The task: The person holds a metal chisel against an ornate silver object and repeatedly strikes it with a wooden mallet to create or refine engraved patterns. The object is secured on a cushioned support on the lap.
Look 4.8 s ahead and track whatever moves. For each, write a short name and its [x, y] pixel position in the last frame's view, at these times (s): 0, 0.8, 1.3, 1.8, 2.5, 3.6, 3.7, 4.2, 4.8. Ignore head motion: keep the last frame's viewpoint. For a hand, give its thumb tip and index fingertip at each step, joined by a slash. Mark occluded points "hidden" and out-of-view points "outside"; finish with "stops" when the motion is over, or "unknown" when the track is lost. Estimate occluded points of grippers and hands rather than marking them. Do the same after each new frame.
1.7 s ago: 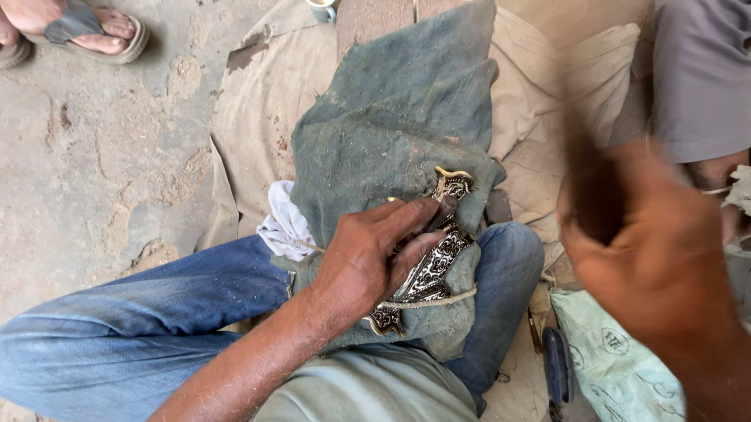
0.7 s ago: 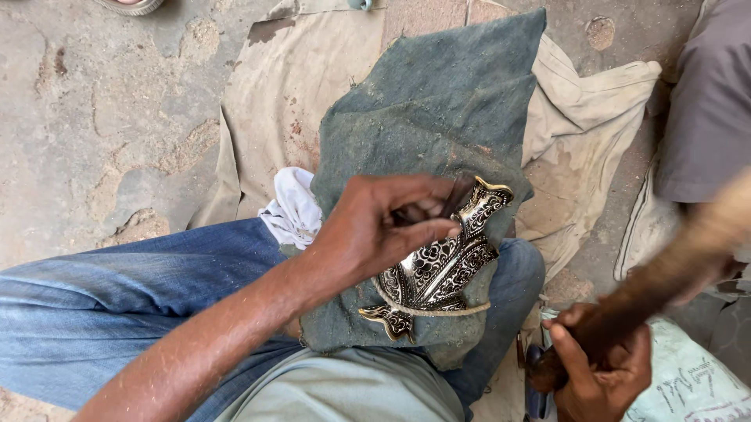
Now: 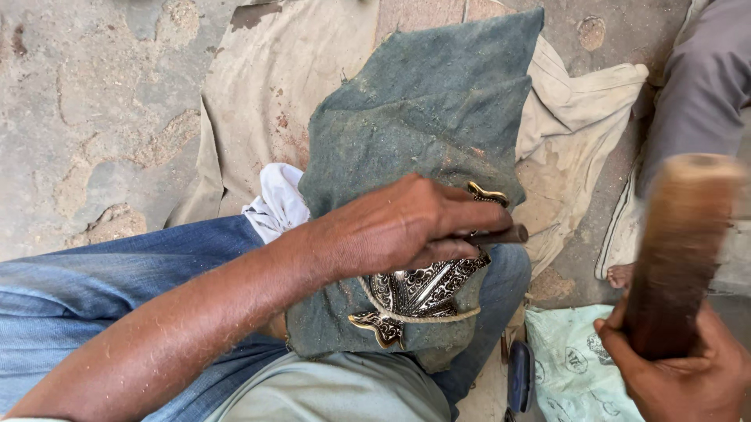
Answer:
dark metal chisel: [493, 237] [495, 234] [496, 238] [498, 243] [498, 247] [505, 247] [502, 251] [487, 224] [492, 248]
wooden stick mallet: [677, 260] [687, 289] [645, 297] [598, 295] [595, 300] [671, 356] [585, 310] [638, 313] [614, 297]
left hand: [481, 261]/[508, 219] [479, 262]/[518, 220] [478, 264]/[521, 229] [476, 266]/[519, 239] [475, 270]/[529, 244] [478, 268]/[534, 240] [478, 270]/[529, 246] [474, 254]/[505, 211] [469, 274]/[510, 236]
right hand: [603, 334]/[624, 310] [599, 325]/[622, 307] [588, 321]/[603, 310] [589, 326]/[609, 312] [585, 328]/[611, 316] [574, 331]/[591, 333] [578, 331]/[598, 329] [550, 330]/[570, 319] [584, 321]/[611, 310]

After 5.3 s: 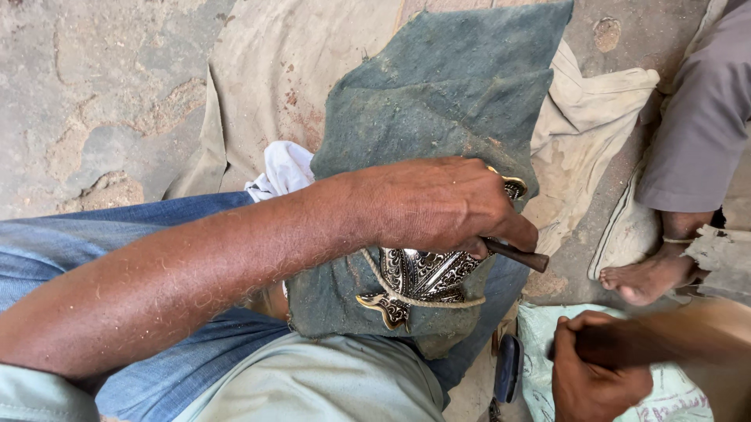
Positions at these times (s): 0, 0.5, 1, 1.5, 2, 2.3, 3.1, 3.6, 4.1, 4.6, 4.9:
dark metal chisel: [512, 252] [528, 212] [494, 190] [501, 200] [503, 205] [505, 210] [504, 223] [506, 228] [509, 232] [508, 234] [518, 224]
wooden stick mallet: [663, 340] [632, 371] [711, 278] [700, 227] [609, 259] [664, 263] [603, 274] [647, 292] [706, 322] [608, 292] [662, 300]
left hand: [485, 267]/[532, 247] [512, 238]/[556, 212] [483, 221]/[492, 183] [485, 233]/[512, 183] [487, 233]/[518, 188] [487, 239]/[521, 197] [482, 247]/[531, 211] [485, 249]/[533, 217] [480, 253]/[527, 227] [482, 251]/[530, 225] [492, 249]/[544, 215]
right hand: [560, 320]/[583, 316] [532, 318]/[565, 321] [614, 306]/[637, 294] [628, 285]/[655, 268] [617, 294]/[642, 271] [612, 292]/[630, 279] [606, 295]/[629, 284] [603, 304]/[621, 295] [602, 309]/[626, 305] [601, 315]/[622, 311] [593, 316]/[614, 314]

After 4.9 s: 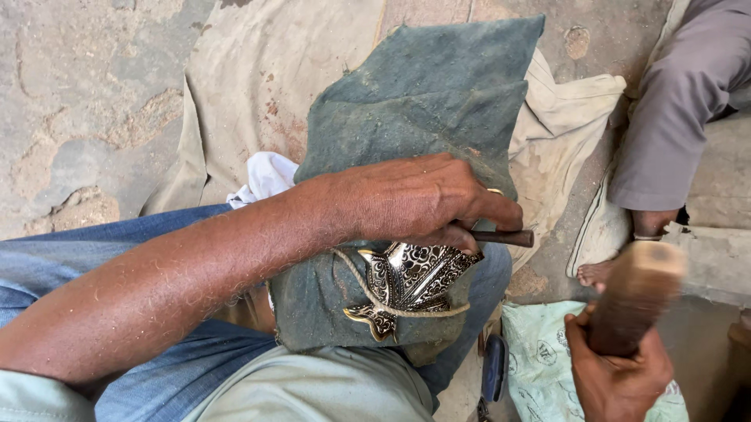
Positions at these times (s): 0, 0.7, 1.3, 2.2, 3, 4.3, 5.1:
dark metal chisel: [498, 237] [505, 216] [481, 234] [478, 238] [413, 205] [421, 213] [428, 222]
wooden stick mallet: [634, 301] [614, 277] [678, 305] [659, 328] [615, 214] [641, 114] [560, 186]
left hand: [474, 261]/[522, 228] [487, 252]/[521, 211] [470, 263]/[494, 222] [461, 266]/[487, 230] [428, 228]/[403, 212] [434, 239]/[419, 210] [434, 242]/[422, 211]
right hand: [571, 319]/[590, 316] [546, 310]/[570, 288] [600, 299]/[625, 296] [602, 309]/[618, 302] [613, 278]/[629, 257] [647, 242]/[644, 207] [650, 237]/[646, 206]

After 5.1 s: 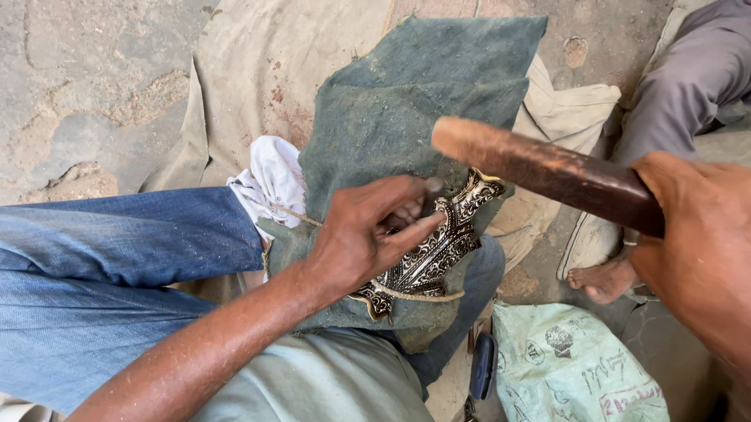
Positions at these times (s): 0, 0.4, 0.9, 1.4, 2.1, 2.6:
dark metal chisel: [429, 199] [379, 279] [425, 330] [426, 326] [408, 195] [432, 165]
wooden stick mallet: [557, 176] [566, 212] [495, 240] [493, 239] [497, 237] [640, 212]
left hand: [434, 220]/[424, 188] [401, 302]/[387, 280] [429, 349]/[427, 325] [426, 347]/[423, 322] [418, 229]/[403, 222] [433, 199]/[432, 149]
right hand: [643, 227]/[640, 195] [511, 237]/[528, 217] [465, 245]/[473, 226] [464, 244]/[472, 227] [466, 246]/[476, 229] [585, 236]/[596, 221]

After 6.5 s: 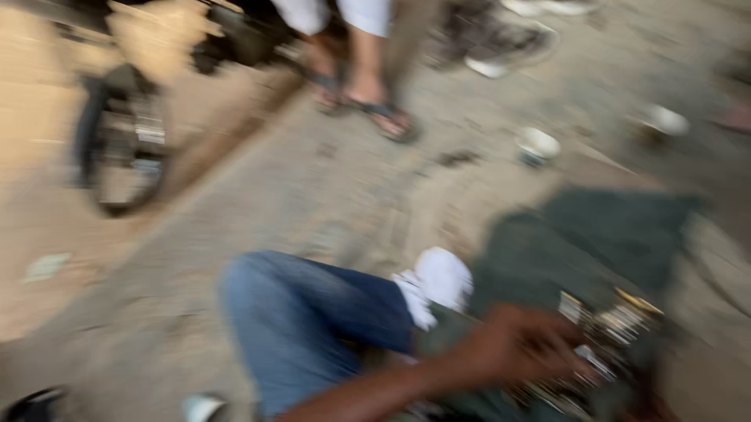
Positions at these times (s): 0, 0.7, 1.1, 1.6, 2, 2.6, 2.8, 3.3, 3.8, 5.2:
dark metal chisel: hidden [607, 330] [602, 319] [596, 323] [590, 326] [594, 326] [596, 324] stops
wooden stick mallet: hidden [641, 417] outside outside [700, 344] [697, 341] [709, 315] [688, 345] [693, 345] outside
left hand: [579, 379]/[577, 358] [598, 355]/[609, 324] [602, 346]/[594, 325] [599, 349]/[594, 314] [595, 351]/[588, 320] [595, 348]/[594, 314] [593, 349]/[595, 314] [598, 349]/[601, 312] [599, 351]/[602, 317] [593, 354]/[607, 317]

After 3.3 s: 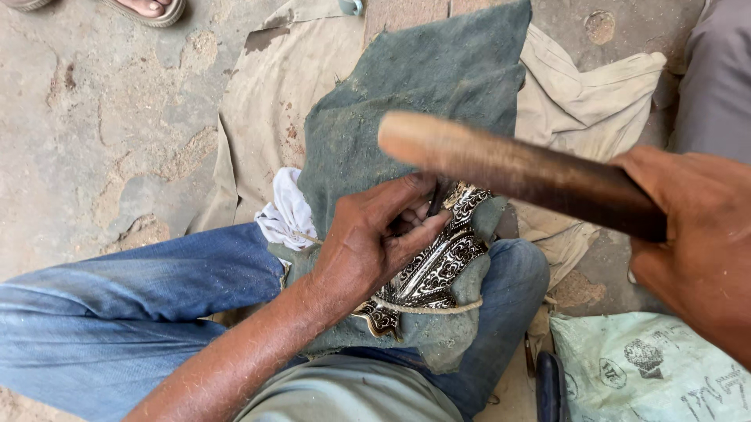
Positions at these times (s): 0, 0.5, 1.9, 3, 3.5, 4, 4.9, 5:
dark metal chisel: [438, 198] [442, 196] [439, 195] [463, 235] [454, 232] [462, 231] [442, 232] [452, 233]
wooden stick mallet: [528, 176] [532, 173] [630, 218] [609, 254] [597, 249] [646, 247] [576, 215] hidden
left hand: [443, 222]/[438, 177] [444, 224]/[440, 183] [437, 234]/[443, 183] [450, 262]/[473, 216] [446, 255]/[465, 211] [447, 258]/[472, 213] [436, 254]/[460, 216] [437, 257]/[459, 221]
right hand: [617, 197]/[611, 170] [635, 222]/[619, 175] [555, 291]/[574, 257] [657, 292]/[660, 265] [613, 293]/[617, 265] [639, 295]/[641, 271] [547, 280]/[565, 264] unknown

